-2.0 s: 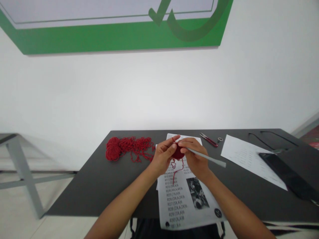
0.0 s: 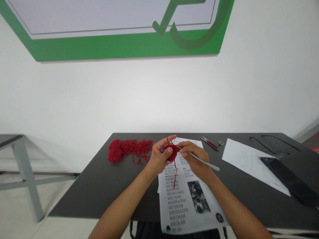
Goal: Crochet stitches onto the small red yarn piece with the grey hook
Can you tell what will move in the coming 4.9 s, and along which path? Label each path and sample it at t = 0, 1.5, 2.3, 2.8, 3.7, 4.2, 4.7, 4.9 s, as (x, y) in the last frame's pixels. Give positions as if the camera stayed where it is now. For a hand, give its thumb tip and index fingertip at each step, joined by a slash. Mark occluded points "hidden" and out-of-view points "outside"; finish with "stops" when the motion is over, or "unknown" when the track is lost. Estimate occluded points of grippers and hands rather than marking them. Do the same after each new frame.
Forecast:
grey crochet hook: (197, 158) (203, 148) (204, 158) (193, 168) (187, 164) (185, 168) (185, 165) (193, 155)
small red crochet piece: (171, 153) (177, 153) (177, 153) (178, 153) (170, 147) stops
left hand: (173, 149)/(175, 138) (181, 152)/(182, 143) (181, 151)/(180, 142) (182, 149)/(180, 139) (170, 143)/(175, 139) (171, 142)/(172, 135) (169, 141)/(171, 135) (169, 142)/(172, 137)
right hand: (181, 152)/(179, 154) (188, 144)/(184, 147) (184, 151)/(182, 151) (181, 153)/(178, 149) (174, 152)/(172, 152) (174, 153)/(171, 152) (174, 153)/(171, 151) (180, 146)/(176, 147)

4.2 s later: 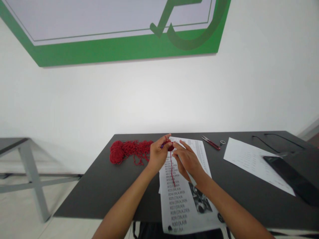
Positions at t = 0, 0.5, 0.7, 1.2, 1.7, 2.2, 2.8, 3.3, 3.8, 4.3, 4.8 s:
grey crochet hook: (185, 169) (185, 166) (193, 155) (198, 149) (195, 160) (198, 157) (197, 156) (195, 152) (192, 149) (195, 151) (194, 152)
small red crochet piece: (169, 146) (169, 146) (168, 146) (176, 151) (172, 153) (171, 154) (168, 153) (168, 155) (172, 154) stops
left hand: (171, 142)/(172, 135) (169, 142)/(171, 135) (169, 142)/(172, 138) (176, 149)/(178, 140) (175, 147)/(177, 141) (174, 151)/(176, 141) (166, 148)/(172, 145) (167, 150)/(171, 151) (172, 151)/(177, 145) (173, 150)/(176, 143) (179, 151)/(179, 146)
right hand: (174, 154)/(171, 153) (174, 153)/(171, 151) (180, 146)/(177, 147) (185, 145)/(181, 145) (178, 152)/(175, 152) (181, 154)/(178, 154) (185, 153)/(182, 153) (186, 147)/(183, 152) (187, 146)/(185, 149) (187, 145)/(185, 149) (185, 147)/(183, 149)

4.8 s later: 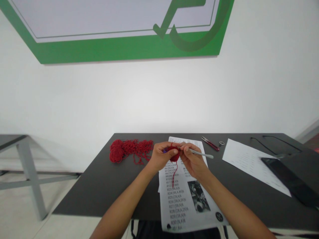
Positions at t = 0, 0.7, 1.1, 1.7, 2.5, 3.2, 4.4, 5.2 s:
grey crochet hook: (194, 152) (194, 158) (195, 156) (199, 152) (205, 149) (199, 166) (189, 163) (193, 157)
small red crochet piece: (174, 154) (175, 152) (175, 151) (177, 152) (178, 154) (176, 153) (170, 145) (175, 150)
left hand: (179, 151)/(179, 146) (174, 144)/(179, 138) (177, 145)/(176, 140) (177, 148)/(175, 139) (180, 149)/(177, 140) (180, 151)/(180, 142) (171, 142)/(174, 139) (179, 149)/(179, 139)
right hand: (185, 147)/(183, 149) (178, 149)/(177, 149) (179, 149)/(180, 148) (186, 147)/(185, 145) (191, 146)/(189, 148) (181, 155)/(180, 152) (176, 153)/(173, 150) (178, 149)/(174, 148)

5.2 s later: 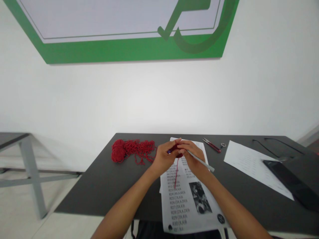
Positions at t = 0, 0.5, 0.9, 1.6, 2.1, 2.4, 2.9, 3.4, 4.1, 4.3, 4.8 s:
grey crochet hook: (195, 157) (192, 163) (193, 168) (198, 160) (198, 158) (198, 160) (197, 153) (195, 156) (195, 162) (201, 157) (207, 146)
small red crochet piece: (177, 151) (174, 150) (173, 152) (171, 153) (169, 155) (168, 154) (178, 151) (178, 154) (179, 154) stops
left hand: (181, 150)/(181, 140) (180, 151)/(180, 141) (176, 144)/(180, 143) (176, 151)/(176, 143) (172, 151)/(173, 148) (169, 150)/(171, 150) (183, 151)/(181, 150) (170, 144)/(175, 150) (180, 149)/(178, 137) (181, 149)/(177, 135) (183, 151)/(178, 136)
right hand: (181, 149)/(176, 148) (179, 151)/(176, 150) (178, 154)/(174, 151) (183, 154)/(179, 155) (187, 152)/(182, 155) (185, 155)/(182, 157) (189, 145)/(185, 146) (182, 148)/(181, 148) (182, 150)/(182, 149) (185, 148)/(184, 147) (194, 143)/(189, 146)

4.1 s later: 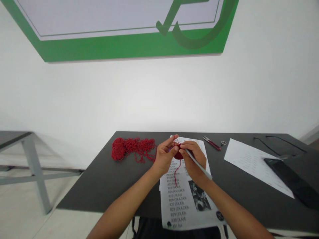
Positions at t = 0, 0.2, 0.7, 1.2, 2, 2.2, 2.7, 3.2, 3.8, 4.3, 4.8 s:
grey crochet hook: (194, 160) (200, 155) (206, 144) (206, 147) (201, 162) (198, 158) (191, 160) (192, 159) (196, 149) (194, 160) (197, 163)
small red crochet piece: (178, 152) (180, 151) (180, 152) (179, 152) (178, 151) (174, 148) (170, 143) (171, 144) (172, 146) (176, 149) (177, 151)
left hand: (179, 147)/(177, 136) (180, 148)/(176, 133) (182, 149)/(178, 134) (182, 150)/(179, 135) (178, 146)/(177, 136) (175, 143)/(172, 132) (171, 140)/(172, 133) (170, 140)/(172, 133) (172, 142)/(174, 137) (178, 147)/(179, 138) (176, 147)/(180, 138)
right hand: (181, 148)/(181, 147) (184, 146)/(183, 145) (193, 141)/(189, 144) (189, 145)/(186, 147) (185, 152)/(180, 148) (181, 149)/(179, 148) (178, 150)/(175, 143) (179, 148)/(176, 144) (187, 142)/(184, 146) (181, 149)/(176, 147) (183, 150)/(177, 151)

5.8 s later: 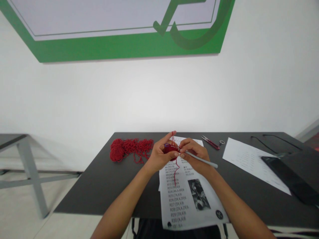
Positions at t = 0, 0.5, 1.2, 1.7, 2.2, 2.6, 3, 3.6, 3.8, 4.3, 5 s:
grey crochet hook: (197, 157) (198, 156) (197, 155) (198, 153) (195, 152) (197, 157) (197, 152) (196, 155) (198, 155) (198, 155) (201, 152)
small red crochet piece: (171, 151) (169, 150) (169, 151) (169, 152) (168, 150) (168, 150) (169, 151) (177, 150) (179, 149) (178, 153) (182, 150)
left hand: (180, 154)/(176, 132) (177, 153)/(173, 129) (178, 154)/(173, 130) (173, 152)/(175, 132) (172, 151)/(173, 132) (170, 149)/(174, 131) (167, 147)/(175, 136) (181, 151)/(173, 132) (176, 150)/(175, 132) (163, 137)/(167, 148) (171, 143)/(173, 154)
right hand: (179, 154)/(180, 154) (182, 153)/(183, 154) (183, 152)/(182, 155) (188, 148)/(184, 152) (186, 147)/(183, 151) (184, 152)/(182, 155) (188, 147)/(185, 152) (183, 145)/(182, 146) (182, 145)/(182, 146) (180, 147)/(182, 148) (184, 143)/(187, 145)

